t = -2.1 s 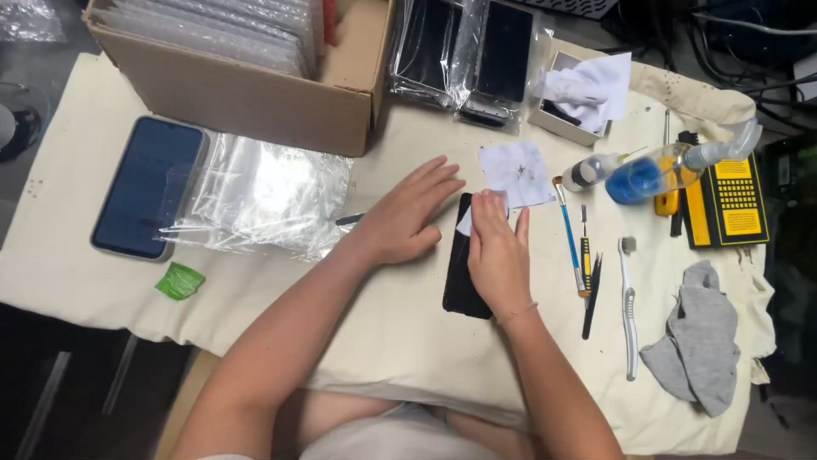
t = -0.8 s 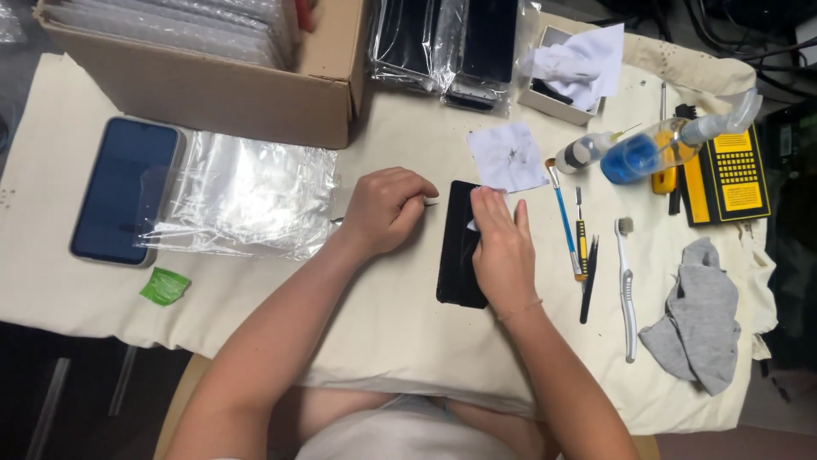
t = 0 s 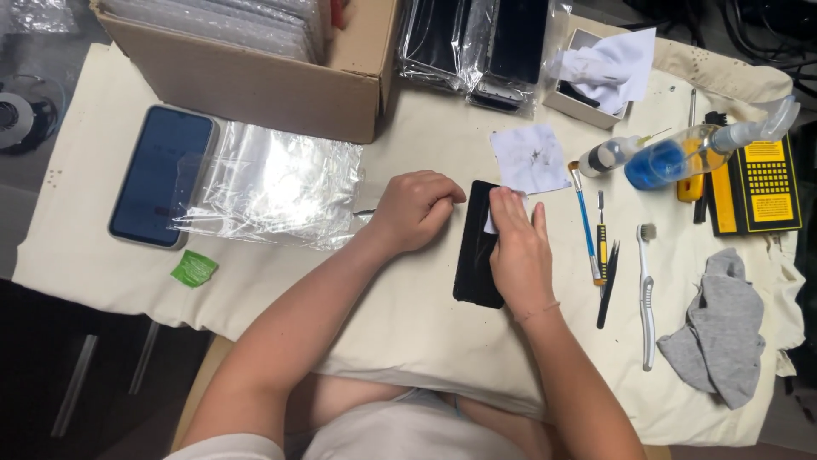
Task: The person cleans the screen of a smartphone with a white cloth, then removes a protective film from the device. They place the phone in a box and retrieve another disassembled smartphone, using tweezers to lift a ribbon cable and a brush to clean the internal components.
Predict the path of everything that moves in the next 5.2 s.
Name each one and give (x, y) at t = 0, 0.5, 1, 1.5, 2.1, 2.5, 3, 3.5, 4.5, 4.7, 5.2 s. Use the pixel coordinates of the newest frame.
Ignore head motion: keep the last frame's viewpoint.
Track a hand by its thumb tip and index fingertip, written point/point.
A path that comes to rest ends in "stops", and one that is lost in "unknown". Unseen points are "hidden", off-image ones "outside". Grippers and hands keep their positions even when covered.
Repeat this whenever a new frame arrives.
small white wiping cloth: (503, 213) (509, 207) (498, 210) (482, 283) (508, 265) (499, 243) (485, 256) (489, 238) (473, 275) (481, 276) (479, 305)
left hand: (448, 194)/(460, 202) (447, 193)/(459, 202) (447, 194)/(460, 204) (450, 209)/(468, 199) (452, 221)/(473, 194) (452, 202)/(467, 190) (436, 183)/(439, 182) (440, 183)/(448, 185) (436, 184)/(450, 185) (467, 243)/(472, 200) (463, 247)/(470, 197)
right hand: (507, 231)/(494, 190) (514, 229)/(508, 184) (504, 232)/(494, 188) (489, 296)/(471, 263) (519, 280)/(502, 242) (501, 260)/(487, 226) (488, 271)/(473, 239) (496, 255)/(481, 218) (503, 300)/(463, 262) (501, 297)/(471, 265) (500, 319)/(469, 297)

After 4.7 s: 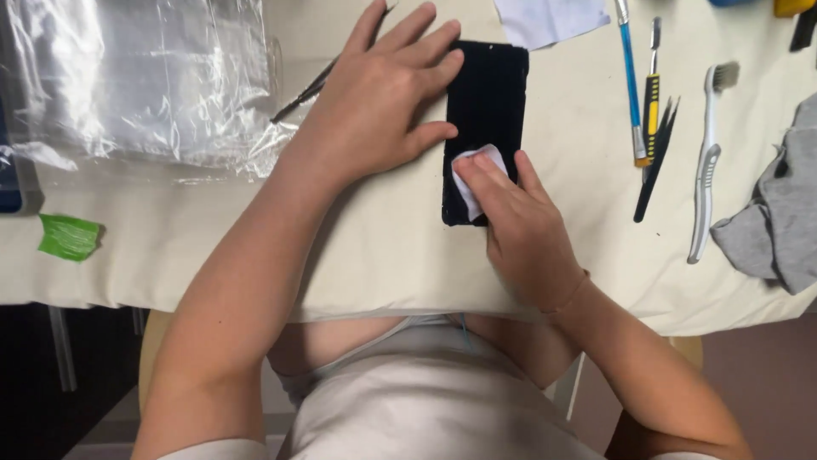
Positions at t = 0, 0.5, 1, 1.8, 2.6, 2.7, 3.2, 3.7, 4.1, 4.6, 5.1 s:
small white wiping cloth: (479, 180) (480, 218) (472, 221) (496, 213) (516, 184) (516, 181) (518, 126) (525, 112) (523, 99) (525, 65) (525, 95)
left hand: (455, 135)/(456, 63) (449, 142)/(452, 58) (450, 141)/(420, 98) (451, 138)/(402, 95) (484, 134)/(456, 56) (492, 126)/(459, 51) (470, 137)/(457, 50) (453, 146)/(447, 52) (449, 148)/(449, 58) (450, 149)/(449, 60) (451, 149)/outside
right hand: (508, 205)/(463, 168) (509, 231)/(465, 210) (488, 242)/(460, 224) (495, 260)/(483, 213) (527, 200)/(505, 167) (524, 193)/(504, 164) (529, 160)/(509, 117) (542, 152)/(521, 87) (528, 133)/(517, 71) (533, 97)/(519, 43) (533, 121)/(523, 67)

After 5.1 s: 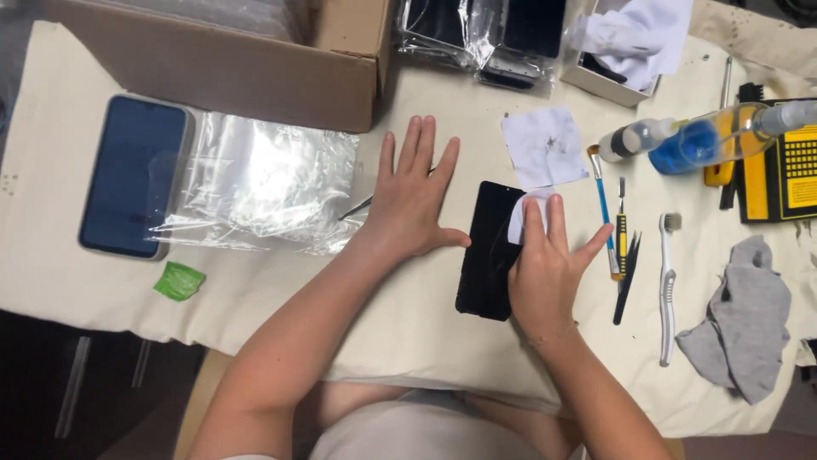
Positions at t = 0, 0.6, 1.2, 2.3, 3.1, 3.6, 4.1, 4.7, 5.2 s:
black phone display panel: (490, 252) (490, 252) (490, 252) (490, 252) (490, 252) (490, 252) (492, 243) (568, 229) (553, 248)
small white wiping cloth: (529, 216) (499, 204) (500, 231) (472, 292) (513, 195) (597, 210) (610, 207) stops
clear plastic sleeve: hidden (273, 218) (273, 218) (273, 218) (273, 218) (270, 221) (279, 218) (472, 294) (472, 294)
left hand: (473, 247)/(458, 145) (473, 247)/(452, 135) (476, 246)/(450, 135) (477, 238)/(449, 122) (471, 201)/(476, 144) (368, 176)/(365, 170) (313, 196)/(330, 186) (496, 187)/(509, 161) (484, 211)/(508, 188)
right hand: (533, 234)/(528, 198) (509, 226)/(497, 189) (508, 255)/(497, 221) (490, 310)/(476, 277) (532, 219)/(518, 183) (605, 253)/(593, 221) (469, 287)/(529, 260) (608, 264)/(623, 268) (650, 304)/(621, 216)

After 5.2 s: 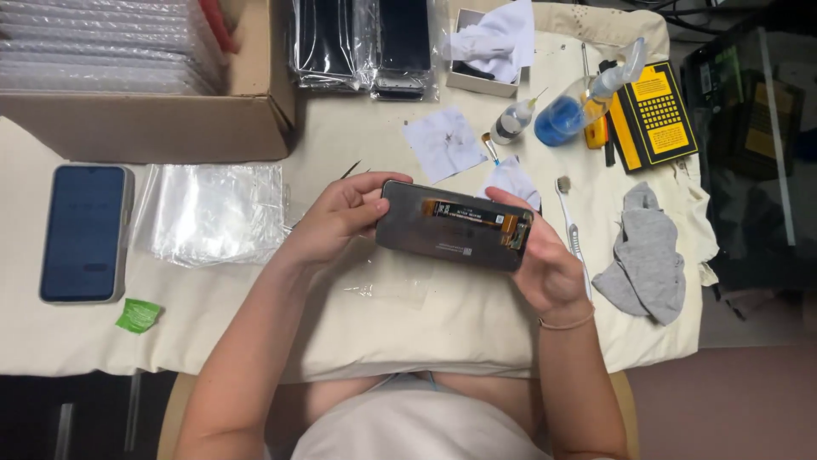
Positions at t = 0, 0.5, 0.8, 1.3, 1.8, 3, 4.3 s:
black phone display panel: (453, 226) (535, 233) (510, 240) (501, 234) (497, 233) (473, 245) (463, 223)
clear plastic sleeve: (370, 275) (357, 261) (357, 251) (360, 259) (359, 262) (378, 255) (407, 237)
left hand: (386, 206)/(405, 183) (419, 259)/(419, 235) (415, 235)/(415, 235) (412, 242)/(422, 235) (414, 246)/(428, 233) (452, 240)/(436, 239) (444, 220)/(447, 208)
right hand: (520, 251)/(496, 188) (559, 229)/(574, 216) (537, 237)/(552, 223) (531, 233)/(545, 220) (525, 232)/(540, 219) (490, 236)/(526, 205) (508, 215)/(517, 185)

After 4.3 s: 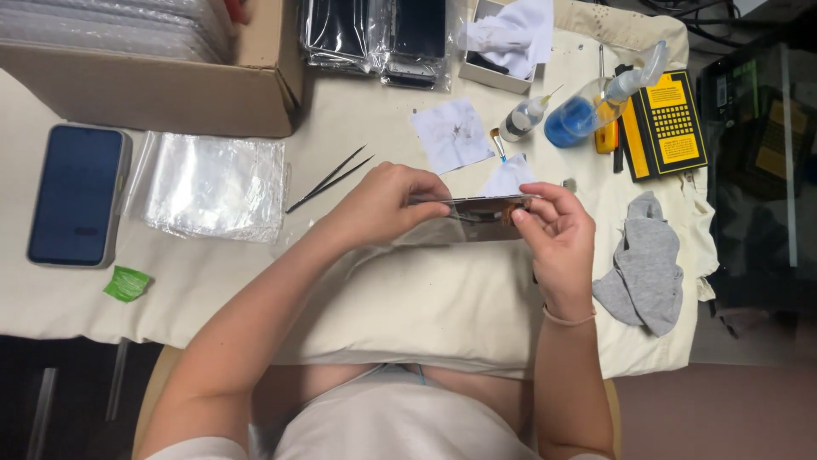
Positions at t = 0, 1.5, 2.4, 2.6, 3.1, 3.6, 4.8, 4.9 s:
black phone display panel: (466, 217) (436, 193) (444, 205) (449, 202) (440, 203) (454, 177) (460, 183) (464, 187)
clear plastic sleeve: (408, 226) (414, 234) (439, 214) (446, 211) (437, 211) (454, 174) (463, 177) (465, 181)
left hand: (447, 212)/(451, 201) (425, 187)/(431, 162) (426, 182)/(430, 158) (423, 171)/(429, 164) (435, 170)/(418, 128) (454, 141)/(403, 51) (456, 153)/(460, 157) (462, 152)/(463, 157)
right hand: (512, 213)/(524, 184) (458, 193)/(459, 198) (497, 179)/(519, 170) (497, 179)/(517, 165) (467, 196)/(478, 171) (490, 148)/(482, 143) (504, 193)/(492, 155) (499, 201)/(495, 165)

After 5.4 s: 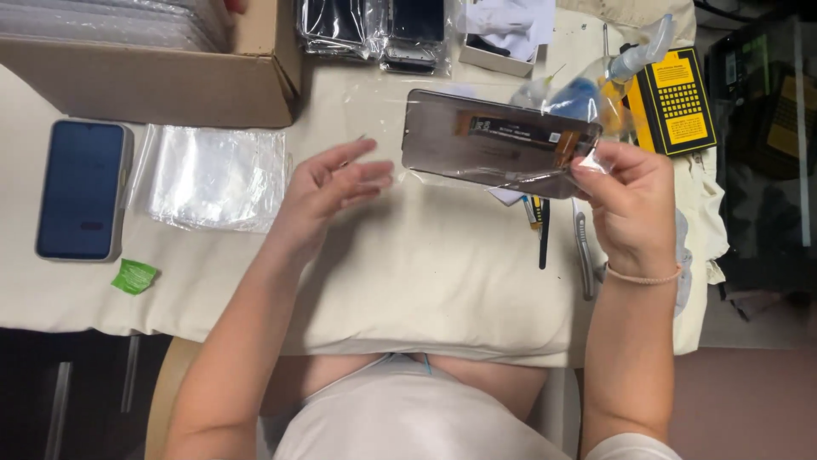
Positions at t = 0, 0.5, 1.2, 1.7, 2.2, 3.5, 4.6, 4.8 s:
black phone display panel: (498, 144) (504, 173) (435, 169) (433, 176) (441, 187) (428, 74) outside outside
clear plastic sleeve: (479, 138) (479, 161) (460, 155) (452, 149) (459, 164) (428, 74) outside outside
stack of bubble-wrap pouches: (117, 22) (117, 22) (117, 22) (117, 22) (117, 22) (117, 22) outside outside
left hand: (368, 172)/(370, 141) (345, 178)/(373, 154) (404, 178)/(393, 155) (432, 177)/(443, 151) (429, 152)/(453, 151) (409, 55)/(395, 45) outside outside
right hand: (572, 164)/(574, 148) (587, 190)/(582, 171) (536, 136)/(527, 85) (473, 189)/(551, 77) (494, 173)/(503, 165) (460, 56)/(469, 47) outside outside

